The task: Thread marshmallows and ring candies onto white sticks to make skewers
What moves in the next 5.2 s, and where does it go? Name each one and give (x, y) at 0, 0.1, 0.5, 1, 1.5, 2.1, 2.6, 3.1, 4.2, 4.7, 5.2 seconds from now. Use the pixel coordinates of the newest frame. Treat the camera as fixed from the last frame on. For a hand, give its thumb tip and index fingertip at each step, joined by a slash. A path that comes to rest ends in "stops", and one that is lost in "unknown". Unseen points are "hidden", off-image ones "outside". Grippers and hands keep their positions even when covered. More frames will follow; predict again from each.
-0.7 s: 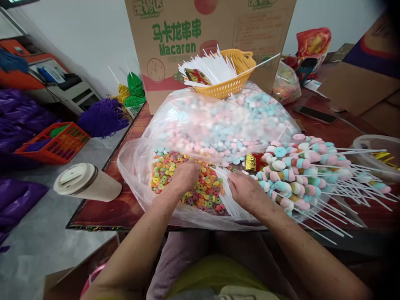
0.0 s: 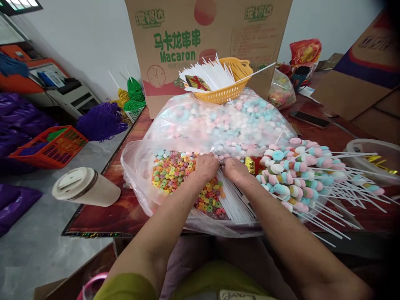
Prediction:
white stick: (221, 163) (222, 163) (249, 150) (249, 151) (226, 171) (231, 180) (212, 197) (210, 198) (234, 194) (216, 201) (224, 197)
pink marshmallow: hidden hidden hidden (211, 170) (209, 181) (204, 188) (198, 189) (197, 190) (230, 191) (222, 205) (229, 199)
left hand: (215, 166)/(216, 166) (216, 164)/(216, 164) (225, 157)/(222, 159) (216, 170)/(213, 169) (214, 184)/(214, 176) (209, 194)/(202, 185) (203, 193)/(198, 186) (203, 194)/(199, 186) (208, 187)/(208, 184) (203, 191)/(199, 186) (217, 195)/(215, 192)
right hand: (225, 167)/(223, 167) (226, 165)/(225, 166) (239, 150)/(237, 152) (230, 157)/(225, 159) (215, 179)/(213, 175) (227, 171)/(222, 170) (224, 211)/(211, 194) (223, 211)/(212, 197) (236, 197)/(237, 205) (230, 211)/(232, 220) (235, 207)/(236, 217)

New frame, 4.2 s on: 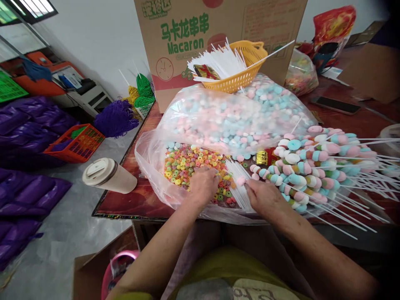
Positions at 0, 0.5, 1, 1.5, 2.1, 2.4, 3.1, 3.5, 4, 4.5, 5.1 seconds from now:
white stick: (245, 183) (226, 190) (235, 186) (234, 185) (238, 192) (255, 169) (252, 166) (233, 158) (235, 179) (238, 177) (233, 175)
pink marshmallow: (241, 181) (233, 193) (239, 188) (239, 189) (235, 191) (255, 168) (247, 159) (229, 153) (229, 171) (234, 169) (229, 168)
yellow ring candy: hidden hidden (232, 184) (233, 185) (244, 170) (250, 162) (242, 153) (225, 149) (223, 165) (229, 161) (225, 161)
pink and blue marshmallow: hidden hidden hidden hidden hidden hidden (223, 179) (213, 183) (224, 189) (223, 184) (221, 179)
left hand: (218, 177)/(218, 174) (214, 180)/(209, 175) (228, 184)/(225, 182) (220, 183)/(223, 182) (232, 186)/(230, 185) (237, 160)/(238, 159) (233, 183)/(227, 176) (216, 183)/(214, 179) (226, 191)/(224, 191) (225, 195)/(225, 190) (224, 184)/(218, 175)
right hand: (247, 186)/(248, 194) (240, 199)/(242, 208) (246, 195)/(247, 205) (246, 195)/(248, 203) (244, 197)/(240, 201) (255, 174)/(252, 181) (245, 166)/(241, 170) (234, 163)/(231, 160) (233, 186)/(226, 183) (232, 183)/(235, 194) (232, 183)/(230, 186)

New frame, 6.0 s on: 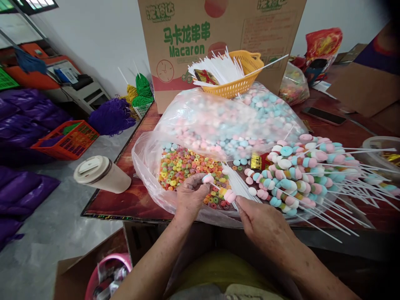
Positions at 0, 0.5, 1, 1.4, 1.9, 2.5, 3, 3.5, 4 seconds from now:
white stick: (229, 196) (227, 201) (226, 198) (230, 195) (232, 196) (228, 197) (227, 199) (227, 199) (239, 194)
pink marshmallow: (229, 196) (225, 199) (226, 197) (231, 194) (232, 196) (228, 197) (227, 199) (227, 199) (238, 193)
pink and blue marshmallow: (208, 179) (213, 183) (222, 192) (222, 186) (223, 189) (218, 190) (218, 190) (219, 191) (230, 186)
left hand: (212, 183)/(207, 176) (212, 190)/(212, 181) (221, 200)/(223, 192) (204, 181)/(205, 185) (208, 183)/(208, 183) (206, 182)/(205, 178) (209, 186)/(209, 183) (215, 195)/(220, 194) (214, 174)/(217, 176)
right hand: (242, 207)/(237, 210) (239, 214)/(232, 209) (235, 206)/(230, 210) (241, 202)/(240, 211) (241, 206)/(237, 211) (239, 207)/(237, 213) (240, 213)/(235, 215) (237, 210)/(234, 216) (244, 203)/(241, 211)

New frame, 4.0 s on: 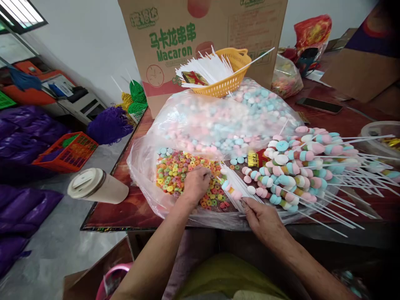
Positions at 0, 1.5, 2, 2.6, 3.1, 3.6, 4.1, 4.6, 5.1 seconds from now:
white stick: (238, 195) (229, 200) (249, 185) (204, 174) (210, 169) (209, 174) (220, 201) stops
pink marshmallow: (236, 193) (227, 199) (249, 184) (203, 174) (210, 168) (208, 173) (220, 201) (219, 203) (222, 202)
yellow ring candy: hidden (223, 195) (246, 180) (199, 172) (206, 165) (204, 169) (215, 197) (214, 200) (217, 198)
pink and blue marshmallow: (227, 187) (218, 190) (242, 177) (196, 170) (203, 160) (201, 163) (209, 193) stops
green ring candy: hidden (213, 185) (238, 172) (191, 168) (200, 155) (198, 159) (203, 190) stops
white marshmallow: hidden hidden hidden (189, 183) (191, 180) (202, 182) (190, 181) (194, 183) (193, 183)
left hand: (211, 176)/(214, 177) (215, 181)/(218, 180) (228, 169)/(227, 162) (191, 184)/(186, 184) (195, 182)/(193, 178) (208, 188)/(206, 176) (194, 185)/(189, 178) (198, 189)/(195, 182) (196, 185)/(192, 179)
right hand: (243, 204)/(241, 212) (235, 210)/(234, 220) (249, 196)/(251, 206) (208, 175)/(208, 178) (201, 179)/(203, 180) (206, 182)/(208, 189) (226, 209)/(235, 222) (228, 212)/(233, 224) (232, 211)/(238, 223)

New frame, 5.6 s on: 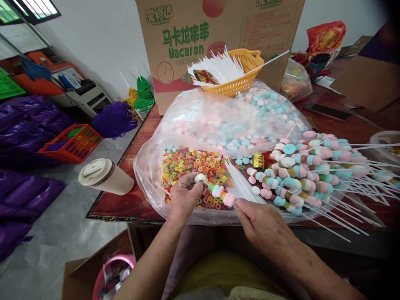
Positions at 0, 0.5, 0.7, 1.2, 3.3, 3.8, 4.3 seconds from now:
white stick: (229, 199) (225, 199) (221, 200) (221, 198) hidden hidden hidden
pink marshmallow: (229, 199) (225, 199) (221, 200) (220, 197) hidden hidden hidden
yellow ring candy: (224, 195) (220, 196) (216, 196) (215, 193) hidden hidden hidden
white stick: hidden hidden hidden hidden (197, 195) (222, 184) hidden
left hand: (205, 181)/(201, 176) (204, 190)/(205, 182) (205, 191)/(205, 182) (198, 167)/(205, 169) (186, 192)/(183, 197) (211, 140)/(211, 133) (225, 154)/(227, 154)
right hand: (240, 208)/(244, 220) (235, 213)/(232, 216) (231, 211)/(228, 214) (228, 203)/(231, 217) (221, 195)/(218, 191) (247, 195)/(238, 194) (266, 199)/(259, 203)

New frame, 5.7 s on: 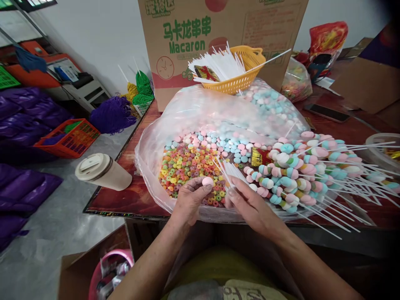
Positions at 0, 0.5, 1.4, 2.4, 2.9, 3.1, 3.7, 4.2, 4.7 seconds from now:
white stick: (226, 177) (216, 194) (228, 191) (210, 189) (212, 193) (213, 191) (222, 187) (219, 191) (223, 188)
pink marshmallow: (208, 182) (202, 181) (221, 189) (196, 182) (207, 189) (203, 185) (219, 185) (214, 188) (219, 186)
left hand: (213, 186)/(209, 179) (208, 187)/(204, 180) (219, 192)/(222, 189) (202, 186)/(199, 181) (209, 197)/(213, 191) (209, 194)/(213, 188) (200, 176)/(200, 176) (208, 183)/(204, 183) (202, 177)/(206, 179)
right hand: (227, 194)/(217, 183) (234, 211)/(223, 196) (234, 170)/(229, 170) (230, 202)/(214, 188) (224, 203)/(218, 202) (226, 202)/(219, 201) (228, 194)/(224, 196) (228, 200)/(222, 197) (233, 194)/(229, 196)

